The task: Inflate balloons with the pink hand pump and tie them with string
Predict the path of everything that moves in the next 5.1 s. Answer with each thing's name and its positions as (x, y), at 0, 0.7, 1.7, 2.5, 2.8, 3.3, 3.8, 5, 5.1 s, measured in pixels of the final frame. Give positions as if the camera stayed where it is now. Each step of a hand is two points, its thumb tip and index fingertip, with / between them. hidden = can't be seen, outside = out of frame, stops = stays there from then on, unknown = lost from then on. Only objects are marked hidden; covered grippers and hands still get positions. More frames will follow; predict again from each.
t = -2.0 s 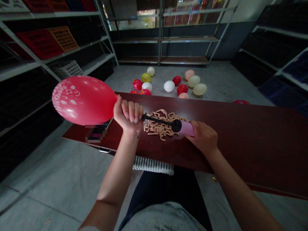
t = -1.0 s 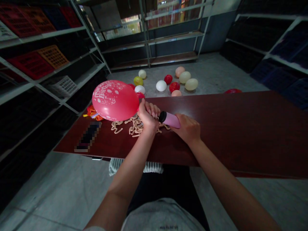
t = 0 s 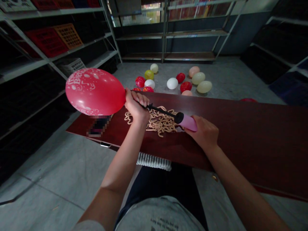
red Happy Birthday balloon: (95, 92) (131, 94) (88, 97) (125, 96) (99, 99) (60, 95) (116, 58) (70, 93) (65, 86)
pink hand pump: (184, 121) (186, 119) (186, 121) (185, 121) (182, 123) (180, 121) (192, 119) (175, 124) (178, 122)
left hand: (125, 85)/(136, 101) (163, 92)/(168, 108) (126, 89)/(134, 105) (159, 93)/(163, 108) (135, 93)/(139, 106) (111, 86)/(121, 104) (167, 77)/(174, 100) (112, 89)/(116, 105) (114, 85)/(121, 102)
right hand: (186, 126)/(191, 118) (184, 125)/(191, 117) (185, 126)/(191, 116) (185, 126)/(191, 119) (183, 127)/(189, 120) (181, 128)/(189, 119) (186, 126)/(195, 119) (181, 130)/(187, 123) (182, 129)/(188, 122)

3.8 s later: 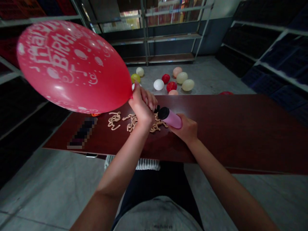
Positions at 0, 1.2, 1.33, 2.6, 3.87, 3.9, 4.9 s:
red Happy Birthday balloon: (74, 67) (33, 106) (23, 100) (75, 89) (112, 49) (114, 49) (19, 110)
pink hand pump: (169, 117) (155, 123) (157, 121) (162, 120) (174, 114) (173, 113) (153, 124)
left hand: (135, 80)/(145, 101) (85, 97)/(91, 112) (86, 93)/(94, 109) (119, 91)/(124, 106) (151, 75)/(157, 94) (152, 76)/(156, 94) (84, 99)/(89, 114)
right hand: (167, 124)/(175, 116) (164, 128)/(169, 121) (164, 127)/(170, 120) (164, 126)/(171, 120) (169, 121)/(177, 116) (169, 121)/(177, 116) (162, 129)/(167, 120)

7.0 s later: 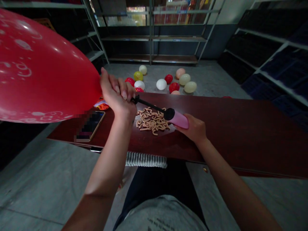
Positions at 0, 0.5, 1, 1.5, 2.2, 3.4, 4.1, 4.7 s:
red Happy Birthday balloon: (41, 71) (130, 43) (106, 86) (47, 91) (123, 41) (51, 102) (125, 36) (100, 72)
pink hand pump: (175, 117) (188, 112) (175, 117) (165, 122) (184, 116) (166, 120) (185, 112) (175, 114)
left hand: (102, 68)/(114, 91) (171, 70)/(174, 92) (145, 89)/(149, 103) (100, 89)/(106, 104) (166, 73)/(169, 95) (100, 92)/(104, 106) (166, 65)/(170, 89) (145, 82)/(150, 97)
right hand: (174, 126)/(182, 117) (179, 120)/(187, 114) (177, 123)/(183, 117) (171, 128)/(176, 118) (179, 124)/(184, 116) (172, 126)/(175, 116) (179, 120)/(185, 113) (176, 122)/(181, 117)

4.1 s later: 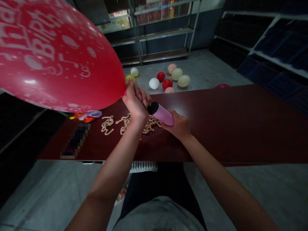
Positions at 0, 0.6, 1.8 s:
red Happy Birthday balloon: (58, 56) (55, 92) (38, 69)
pink hand pump: (161, 114) (153, 117) (164, 111)
left hand: (122, 73)/(134, 95) (114, 91)/(120, 106) (112, 74)/(127, 92)
right hand: (161, 121)/(166, 113) (158, 124)/(163, 117) (165, 117)/(172, 109)

